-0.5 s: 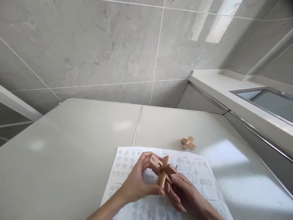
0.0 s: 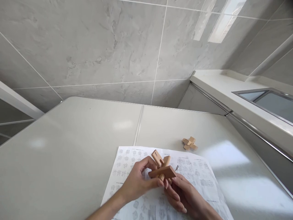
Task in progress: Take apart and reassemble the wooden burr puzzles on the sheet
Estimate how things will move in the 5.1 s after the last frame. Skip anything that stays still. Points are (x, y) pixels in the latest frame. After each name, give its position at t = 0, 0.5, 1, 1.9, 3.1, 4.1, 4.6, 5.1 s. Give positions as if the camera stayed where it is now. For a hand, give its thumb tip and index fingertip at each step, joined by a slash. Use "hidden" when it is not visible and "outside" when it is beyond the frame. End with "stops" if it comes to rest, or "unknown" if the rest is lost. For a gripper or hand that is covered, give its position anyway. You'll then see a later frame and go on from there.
flat wooden slat with narrow notch: (163, 173) (165, 173) (166, 182) (140, 149) hidden (134, 151) stops
flat wooden slat with wide notch: (160, 161) (161, 159) (165, 154) (168, 155) (158, 162) (162, 169) (162, 165) (162, 165)
flat wooden slat with closed slot: (164, 169) (165, 164) (168, 161) (172, 160) (162, 167) (166, 175) (172, 174) (171, 172)
left hand: (168, 184)/(157, 174) (165, 177)/(154, 178) (166, 184)/(155, 181) (139, 148)/(137, 156) (145, 155)/(146, 151) (158, 164)/(158, 167) (158, 161)/(158, 167) (157, 159)/(159, 166)
right hand: (170, 173)/(166, 187) (171, 169)/(172, 188) (173, 165)/(170, 178) (175, 161)/(165, 166) (167, 166)/(157, 172) (175, 174)/(162, 163) (173, 167)/(168, 168) (173, 165)/(168, 164)

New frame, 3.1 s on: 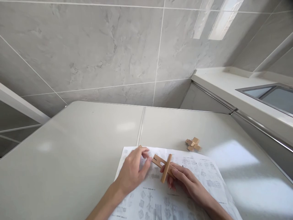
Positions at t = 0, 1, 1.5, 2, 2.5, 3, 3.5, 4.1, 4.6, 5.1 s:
flat wooden slat with wide notch: (162, 164) (165, 170) (165, 167) (166, 166) (167, 165) (158, 155) (158, 161) (163, 167) hidden hidden
flat wooden slat with closed slot: (166, 168) (171, 176) (176, 175) (175, 174) (178, 174) (183, 165) (176, 169) (174, 177) (162, 179) (150, 153)
left hand: (148, 157)/(150, 152) (162, 165)/(162, 168) (161, 162)/(162, 169) (161, 160)/(162, 167) (161, 160)/(162, 167) (153, 154)/(154, 161) (155, 161)/(153, 168) (160, 172)/(157, 176) (166, 194)/(170, 166) (146, 162)/(157, 156)
right hand: (171, 167)/(161, 174) (180, 176)/(165, 164) (177, 168)/(172, 169) (177, 166)/(172, 166) (177, 165)/(175, 168) (182, 160)/(179, 165) (175, 163)/(175, 157) (174, 168)/(172, 163) (170, 176)/(164, 173) (170, 178)/(164, 175)

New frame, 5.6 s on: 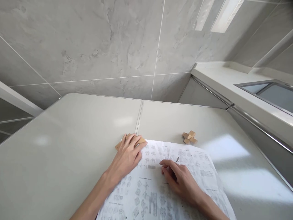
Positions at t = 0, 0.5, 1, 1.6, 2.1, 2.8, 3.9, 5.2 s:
flat wooden slat with closed slot: (141, 142) (141, 140) (136, 147) stops
pale notched wooden block: (189, 137) (189, 137) (189, 137) (189, 137) (188, 139) (159, 173) (161, 179) (155, 164)
pale notched wooden block: (190, 138) (190, 138) (190, 138) (190, 138) (188, 140) (157, 167) (164, 173) (161, 163)
pale notched wooden block: (190, 136) (190, 136) (190, 136) (190, 136) (189, 137) (163, 168) (159, 166) (153, 156)
left hand: (137, 148)/(148, 145) (142, 149)/(150, 143) (153, 170)/(161, 173) (155, 170)/(161, 175) (154, 169)/(161, 172) (169, 198)/(167, 162) (174, 196)/(165, 161) (168, 175)/(158, 152)
right hand: (165, 169)/(160, 167) (168, 162)/(164, 162) (193, 141)/(194, 139) (189, 141)/(192, 137) (193, 140)/(191, 147) (169, 174)/(164, 173) (163, 173)/(159, 171) (164, 167)/(164, 165)

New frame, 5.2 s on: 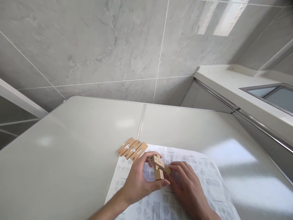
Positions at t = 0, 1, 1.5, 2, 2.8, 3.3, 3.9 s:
pale notched wooden block: (158, 170) (162, 185) (151, 166) (156, 172) (153, 177) (122, 182) (117, 182)
pale notched wooden block: (165, 169) (164, 175) (163, 168) (163, 168) (158, 176) (128, 179) (122, 178)
pale notched wooden block: (157, 161) (166, 175) (170, 159) (167, 164) (163, 176) (136, 178) (130, 178)
left hand: (173, 184)/(161, 158) (176, 209)/(168, 168) (163, 178)/(151, 158) (164, 184)/(157, 165) (165, 188)/(163, 166) (135, 182)/(131, 166) (128, 178)/(120, 163)
right hand: (168, 173)/(168, 171) (174, 180)/(165, 182) (175, 167)/(172, 167) (172, 169)/(172, 169) (167, 178)/(163, 180) (169, 176)/(165, 179) (170, 174)/(167, 180)

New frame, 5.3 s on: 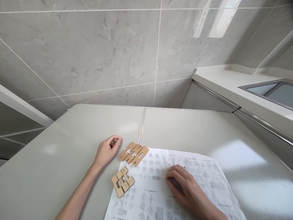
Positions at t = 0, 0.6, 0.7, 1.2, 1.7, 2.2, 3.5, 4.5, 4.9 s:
flat wooden slat with narrow notch: (127, 151) (129, 149) (130, 148) (147, 154) (151, 169) (156, 165) stops
flat wooden slat with wide notch: (134, 153) (134, 152) (134, 152) (151, 159) (162, 174) (162, 174) (175, 170) (172, 171) (176, 172)
flat wooden slat with closed slot: (140, 156) (141, 157) (141, 156) (157, 167) (169, 180) (172, 177) (186, 160) (180, 168) (178, 172)
left hand: (121, 141)/(121, 143) (133, 155)/(129, 154) (134, 156)/(129, 154) (152, 161)/(146, 167) (154, 170)/(152, 171) (156, 174)/(153, 174) (171, 168)/(166, 181) (169, 167)/(164, 180) (172, 169)/(166, 182)
right hand: (169, 179)/(169, 184) (170, 179)/(170, 186) (171, 179)/(170, 186) (172, 178)/(171, 185) (175, 171)/(174, 170) (171, 184)/(171, 162) (199, 170)/(182, 154) (189, 187)/(179, 160) (187, 190)/(175, 161)

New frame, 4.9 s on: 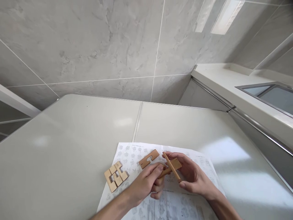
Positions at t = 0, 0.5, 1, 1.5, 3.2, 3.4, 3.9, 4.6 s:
flat wooden slat with narrow notch: (149, 158) (149, 158) (149, 158) (149, 158) hidden (170, 150) (177, 176) (174, 180)
flat wooden slat with wide notch: (170, 168) (169, 169) (169, 170) (168, 171) (156, 168) (165, 179) (161, 179) (161, 179)
flat wooden slat with closed slot: (172, 167) (170, 168) (171, 168) (171, 169) (160, 168) (167, 182) (165, 181) (164, 179)
left hand: (167, 165)/(159, 177) (167, 165)/(159, 178) (166, 166)/(161, 178) (165, 167)/(162, 180) (157, 167)/(154, 172) (167, 177)/(160, 182) (163, 163)/(169, 176) (164, 165)/(170, 172)

